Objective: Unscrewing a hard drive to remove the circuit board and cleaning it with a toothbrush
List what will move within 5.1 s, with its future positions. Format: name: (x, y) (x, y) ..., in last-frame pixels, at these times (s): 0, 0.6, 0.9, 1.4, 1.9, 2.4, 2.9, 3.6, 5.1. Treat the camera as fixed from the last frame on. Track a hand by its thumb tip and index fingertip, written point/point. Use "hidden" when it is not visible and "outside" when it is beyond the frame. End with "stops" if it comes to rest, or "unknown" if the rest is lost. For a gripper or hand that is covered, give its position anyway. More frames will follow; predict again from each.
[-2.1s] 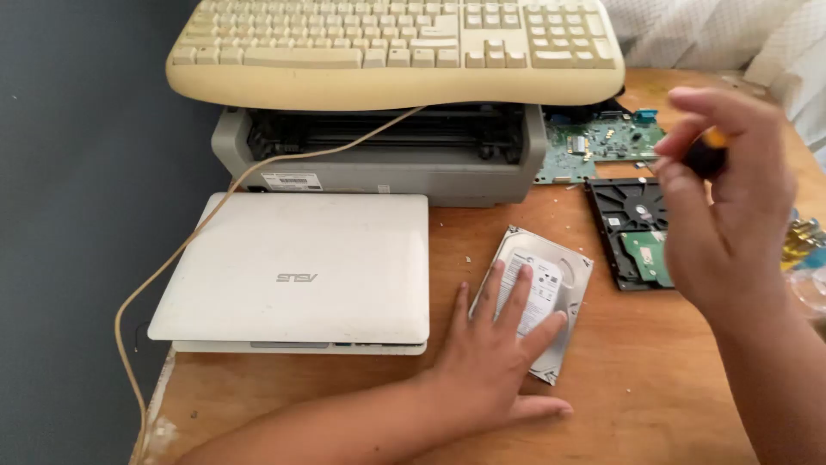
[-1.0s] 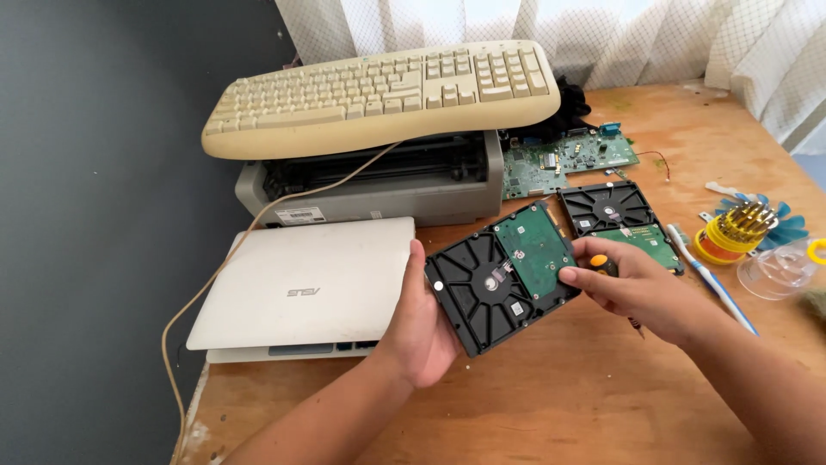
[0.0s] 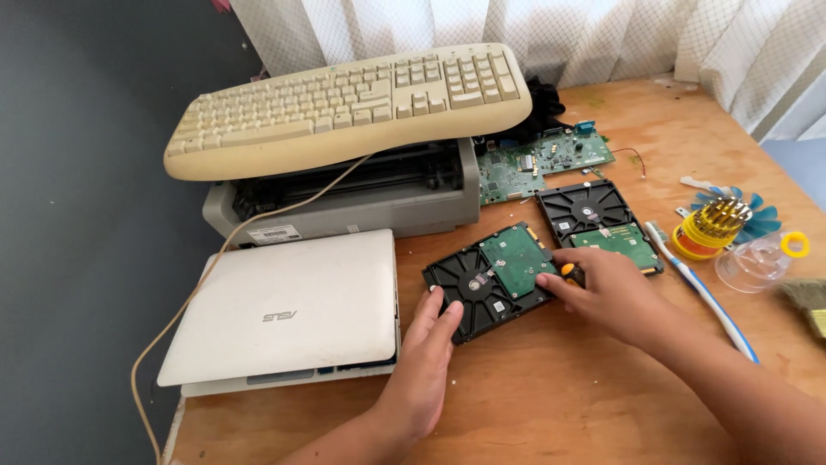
hard drive with teal-green circuit board: (492, 282) (484, 285) (487, 285) (495, 286) (497, 284) (502, 282) (503, 282) (531, 270) (552, 230)
hard drive with dark green circuit board and sticker: (599, 230) (599, 230) (599, 230) (599, 230) (589, 227) (588, 227) (589, 228) (671, 149) (535, 311)
orange and black screwdriver: (573, 275) (556, 289) (559, 288) (686, 282) (678, 278) (681, 269) (679, 272) (721, 245) (597, 308)
left hand: (452, 306)/(439, 291) (463, 307)/(430, 290) (482, 311)/(449, 278) (516, 357)/(445, 292) (520, 355)/(490, 252) (502, 354)/(485, 239) (499, 350)/(482, 236) (521, 323)/(508, 224) (419, 275)/(441, 259)
right hand: (538, 280)/(552, 259) (529, 291)/(541, 276) (536, 290)/(544, 264) (555, 275)/(616, 232) (549, 266)/(613, 209) (547, 270)/(620, 234) (549, 266)/(612, 218) (739, 156)/(650, 159) (575, 366)/(531, 261)

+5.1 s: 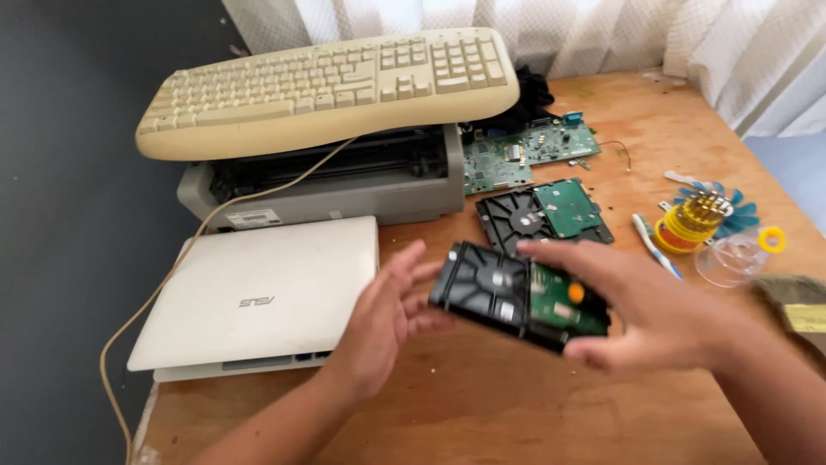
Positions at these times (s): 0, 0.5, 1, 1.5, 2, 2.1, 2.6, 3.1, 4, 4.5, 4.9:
hard drive with dark green circuit board and sticker: (523, 300) (507, 337) (502, 347) (496, 349) (498, 353) (497, 352) (492, 345) (495, 350) (499, 354) stops
orange and black screwdriver: (585, 297) (564, 343) (558, 349) (699, 311) (593, 304) (590, 303) (596, 294) (607, 267) (599, 279) (585, 275) (585, 278)
left hand: (407, 260)/(430, 245) (462, 377)/(443, 302) (477, 409)/(462, 321) (470, 406)/(473, 341) (468, 413)/(476, 349) (467, 409)/(475, 349) (460, 398)/(474, 347) (475, 365)/(485, 355) (488, 419)/(489, 344) (482, 420)/(495, 348) (480, 420)/(495, 350)
right hand: (561, 355)/(521, 249) (543, 407)/(508, 299) (549, 416)/(501, 312) (702, 268)/(696, 251) (627, 284)/(588, 277) (623, 289)/(583, 279) (572, 307)/(575, 276) (590, 268)/(584, 261) (586, 295)/(615, 227) (569, 298)/(602, 231) (569, 299)/(596, 230)

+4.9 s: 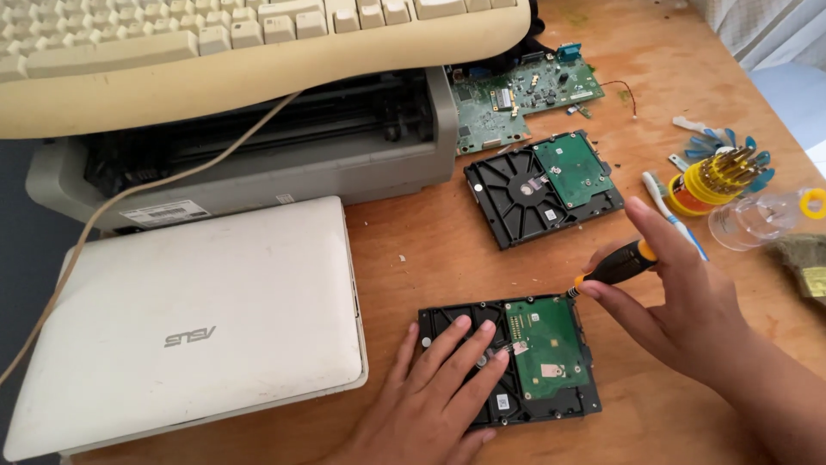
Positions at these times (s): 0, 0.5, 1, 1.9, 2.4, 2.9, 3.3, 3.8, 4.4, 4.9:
orange and black screwdriver: (613, 267) (611, 277) (604, 292) (617, 277) (610, 276) (613, 278) (607, 277) (607, 274) (636, 282) (564, 307)
left hand: (492, 435)/(505, 357) (493, 434)/(503, 356) (492, 434)/(504, 355) (491, 437)/(505, 355) (493, 436)/(505, 355) (492, 438)/(505, 357) (492, 439)/(504, 359) (546, 461)/(537, 363) (571, 441)/(560, 354) (572, 444)/(563, 372)
right hand: (589, 289)/(631, 210) (605, 289)/(623, 221) (611, 322)/(622, 266) (622, 306)/(664, 271) (637, 280)/(644, 263) (606, 302)/(635, 254) (627, 285)/(626, 262) (597, 303)/(617, 245) (605, 303)/(586, 263) (563, 312)/(564, 298)

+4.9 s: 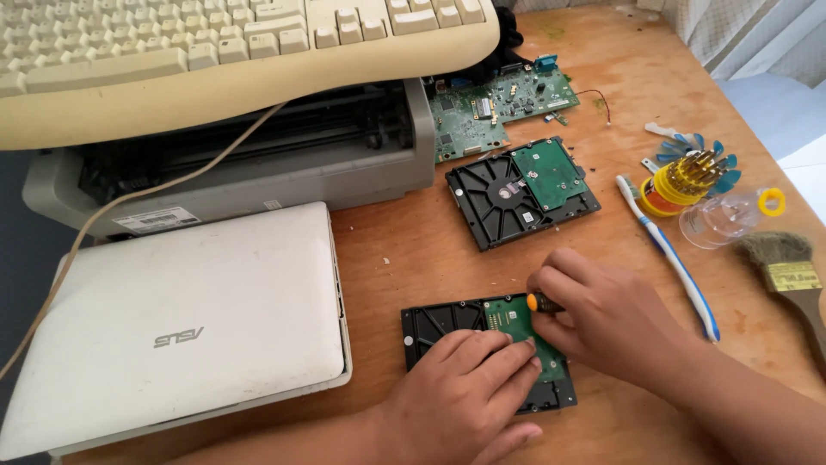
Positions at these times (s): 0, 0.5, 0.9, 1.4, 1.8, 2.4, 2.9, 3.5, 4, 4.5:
orange and black screwdriver: (541, 304) (621, 268) (542, 285) (547, 285) (516, 266) (503, 271) (506, 264) (503, 264) (509, 267) (510, 269)
left hand: (543, 431)/(537, 364) (523, 426)/(515, 358) (501, 389)/(503, 363) (501, 390)/(503, 362) (499, 402)/(503, 359) (500, 399)/(507, 359) (500, 395)/(505, 359) (499, 393)/(504, 359) stops
right hand: (540, 308)/(540, 295) (584, 273)/(585, 262) (541, 293)/(540, 266) (541, 292)/(543, 269) (507, 280)/(506, 241) (511, 286)/(518, 254) (533, 270)/(549, 237) (532, 266)/(539, 245) (522, 280)/(534, 246) (512, 276)/(521, 254)

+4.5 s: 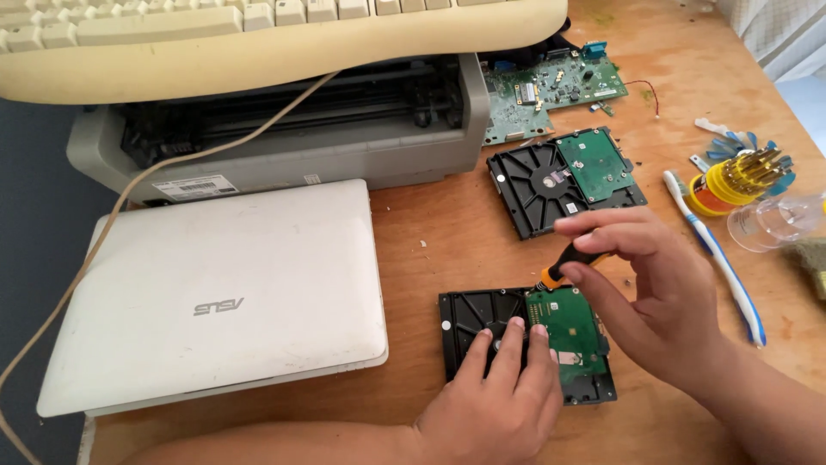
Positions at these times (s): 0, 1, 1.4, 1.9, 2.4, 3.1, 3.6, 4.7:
orange and black screwdriver: (570, 262) (569, 256) (561, 262) (562, 282) (605, 271) (664, 257) (602, 304) (578, 307)
left hand: (550, 384)/(552, 355) (550, 384)/(552, 355) (550, 384)/(552, 355) (547, 386)/(550, 352) (566, 401)/(553, 354) (562, 406)/(552, 353) stops
right hand: (570, 270)/(586, 247) (564, 271)/(577, 228) (555, 283)/(575, 238) (538, 312)/(527, 297) (529, 301)/(538, 300) (642, 261)/(633, 270) (614, 305)/(592, 266) (614, 315)/(577, 285)

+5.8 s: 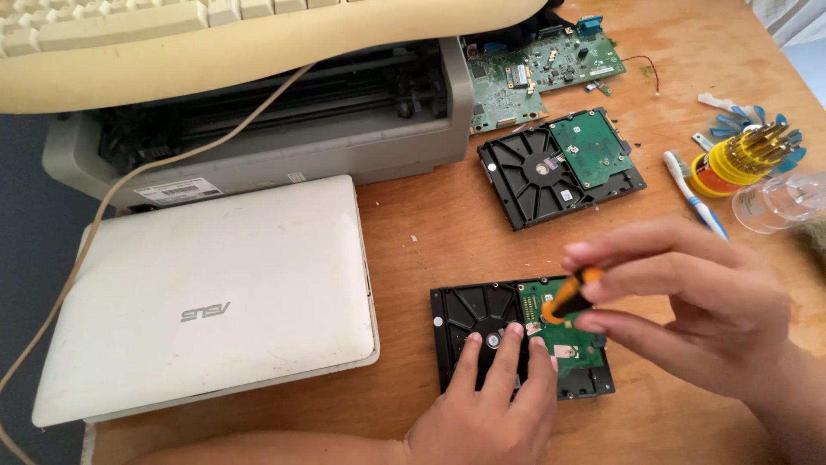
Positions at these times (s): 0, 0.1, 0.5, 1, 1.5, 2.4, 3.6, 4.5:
orange and black screwdriver: (570, 296) (567, 300) (568, 291) (563, 295) (561, 294) (589, 259) (661, 258) (654, 323)
left hand: (550, 396)/(547, 353) (553, 397)/(546, 352) (554, 395)/(546, 350) (551, 391)/(544, 349) (550, 399)/(542, 349) (548, 397)/(547, 355) (548, 387)/(543, 377) (556, 433)/(561, 368)
right hand: (584, 325)/(593, 288) (578, 314)/(597, 297) (599, 288)/(596, 278) (565, 323)/(579, 282) (581, 311)/(559, 294) (599, 269)/(577, 224) (647, 274)/(647, 280) (646, 327)/(629, 284)

